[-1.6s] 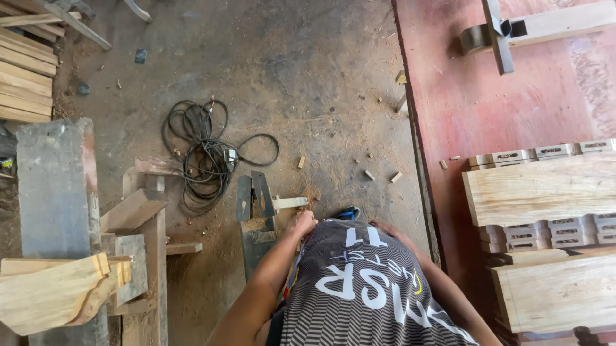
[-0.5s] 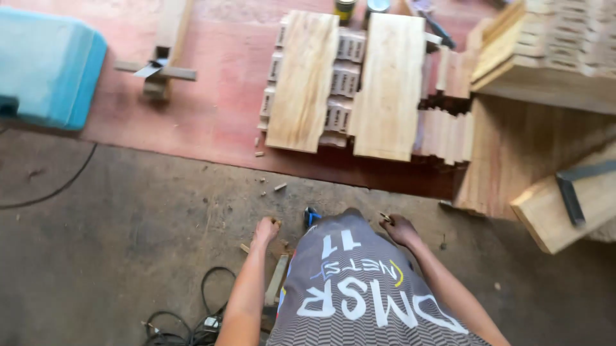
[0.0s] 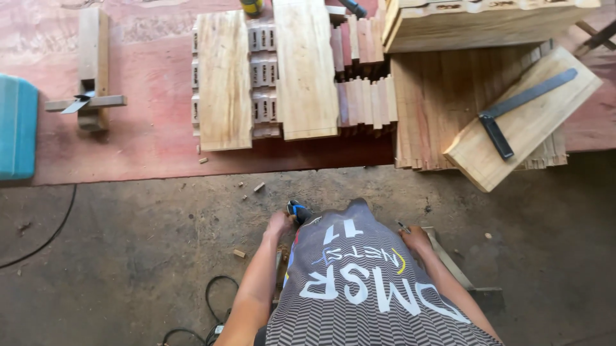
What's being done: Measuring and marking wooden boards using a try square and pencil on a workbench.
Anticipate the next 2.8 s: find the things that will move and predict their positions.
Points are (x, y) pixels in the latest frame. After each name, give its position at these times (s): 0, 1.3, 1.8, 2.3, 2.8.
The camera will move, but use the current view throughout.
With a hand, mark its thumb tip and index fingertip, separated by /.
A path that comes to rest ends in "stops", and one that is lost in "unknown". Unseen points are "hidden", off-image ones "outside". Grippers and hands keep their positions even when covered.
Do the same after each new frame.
white pen: (403, 227) (418, 231) (394, 226) (383, 245) (380, 251)
left hand: (294, 217)/(292, 220) (347, 198)/(336, 203) (379, 169)/(376, 173) (404, 174)/(417, 159) (419, 188)/(451, 152)
right hand: (399, 230)/(404, 234) (412, 232)/(413, 241) (389, 225)/(390, 233) (377, 243)/(375, 250) (377, 251)/(372, 256)

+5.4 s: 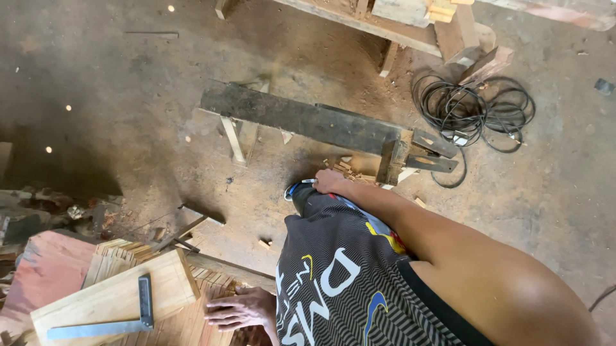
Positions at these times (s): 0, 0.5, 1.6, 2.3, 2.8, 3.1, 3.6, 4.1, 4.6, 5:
white pen: (308, 181) (306, 181) (275, 199) (258, 264) (285, 317) (291, 330) outside (220, 329) (182, 323) (186, 325)
right hand: (312, 184)/(318, 183) (310, 186)/(317, 183) (281, 205)/(287, 195) (266, 263)/(261, 255) (293, 311)/(295, 302) (297, 326)/(297, 320) outside (226, 336)/(227, 329) (189, 329)/(191, 316) (190, 331)/(191, 311)

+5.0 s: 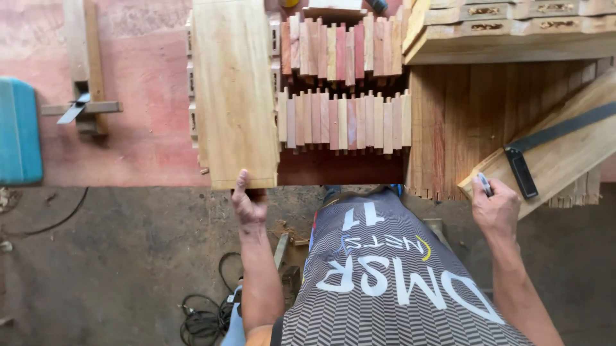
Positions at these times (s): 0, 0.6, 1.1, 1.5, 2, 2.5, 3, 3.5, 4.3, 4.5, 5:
try square with black handle: (547, 134) (547, 134) (547, 134) (547, 134) (547, 134) (552, 149) outside outside (529, 147) (520, 147) (565, 125)
white pen: (484, 184) (537, 189) (540, 189) (543, 187) (541, 183) (533, 204) (594, 246) (609, 233) (516, 181) (511, 181) (522, 173)
pale wooden board: (236, 91) (337, 80) (338, 89) (309, 97) (222, 86) (226, 99) (226, 99) (226, 99) hidden hidden hidden
tan wooden board: (549, 144) (549, 144) (549, 144) (549, 144) (549, 144) (549, 144) (545, 150) (559, 158) (216, 93) (208, 82) (199, 93)
left hand: (243, 171)/(245, 166) (325, 144)/(327, 141) (331, 154)/(331, 151) (303, 170)/(304, 164) (229, 153)/(224, 137) (269, 159)/(280, 181) (501, 208)/(487, 212) (521, 209)/(515, 200) (215, 177)/(207, 162) (210, 153)/(208, 144) (194, 165)/(210, 179)
right hand: (477, 177)/(483, 199) (515, 186)/(546, 181) (523, 188)/(539, 182) (522, 190)/(538, 183) (517, 187)/(535, 182) (527, 202)/(543, 199) (585, 232)/(601, 233) (598, 218)/(610, 220) (511, 178)/(525, 181) (506, 178)/(520, 181) (509, 170)/(528, 170)

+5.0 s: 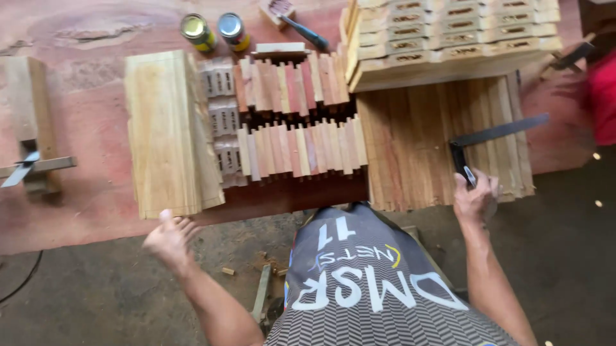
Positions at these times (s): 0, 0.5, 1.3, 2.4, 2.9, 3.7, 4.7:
try square with black handle: (486, 135) (551, 124) (551, 124) (481, 156) (475, 175) (199, 208) (281, 197)
white pen: (470, 176) (579, 65) (555, 182) (458, 176) (457, 203) (288, 243) (356, 196)
brown-streaked wooden board: (452, 69) (452, 69) (432, 139) (292, 118) (295, 144) stops
left hand: (160, 215)/(179, 226) (356, 97)/(336, 83) (335, 136)/(333, 135) (255, 85)/(263, 96) (304, 137)/(319, 145) (241, 210)/(241, 194) (279, 203)/(278, 194)
right hand: (459, 175)/(474, 173) (569, 58)/(571, 47) (533, 164)/(534, 164) (439, 175)/(469, 167) (446, 194)/(454, 188) (293, 224)/(267, 214) (347, 186)/(339, 174)

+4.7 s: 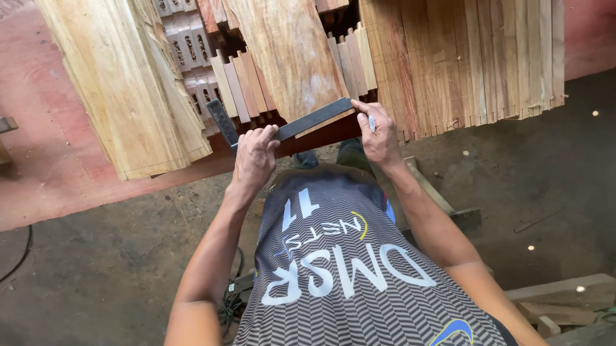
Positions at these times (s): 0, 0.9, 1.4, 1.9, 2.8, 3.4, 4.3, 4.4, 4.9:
try square with black handle: (298, 126) (288, 130) (286, 131) (287, 130) (289, 99) stops
white pen: (372, 124) (341, 146) (335, 141) (334, 141) (388, 114) (370, 97) (368, 94) stops
left hand: (279, 143)/(277, 133) (275, 143)/(274, 139) (276, 142)/(274, 140) (277, 142)/(274, 138) (293, 131)/(296, 129) (330, 127)/(337, 130) stops
right hand: (361, 113)/(351, 99) (307, 138)/(306, 131) (304, 137)/(305, 136) (303, 135)/(305, 136) (354, 131)/(355, 138) (347, 122)/(352, 125) stops

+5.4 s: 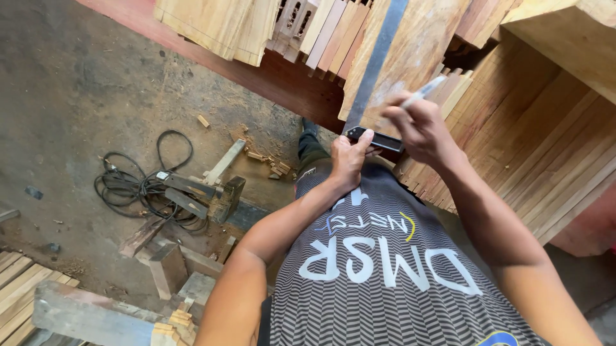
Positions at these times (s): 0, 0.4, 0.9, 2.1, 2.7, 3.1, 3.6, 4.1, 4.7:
try square with black handle: (368, 82) (376, 60) (378, 55) (513, 104) (405, 16) outside outside outside outside
white pen: (420, 94) (360, 90) (363, 80) (478, 175) (402, 120) (521, 11) outside outside outside
brown-streaked wooden board: (402, 56) (402, 56) (402, 56) (412, 42) (454, 29) (430, 34) (426, 37) stops
left hand: (372, 128)/(372, 138) (371, 124)/(372, 136) (374, 126)/(373, 139) (361, 120)/(356, 118) (398, 6)/(426, 25) outside outside outside outside
right hand: (387, 109)/(382, 121) (342, 107)/(346, 109) (344, 95)/(349, 96) (464, 179)/(475, 157) (396, 130)/(398, 102) outside outside outside outside

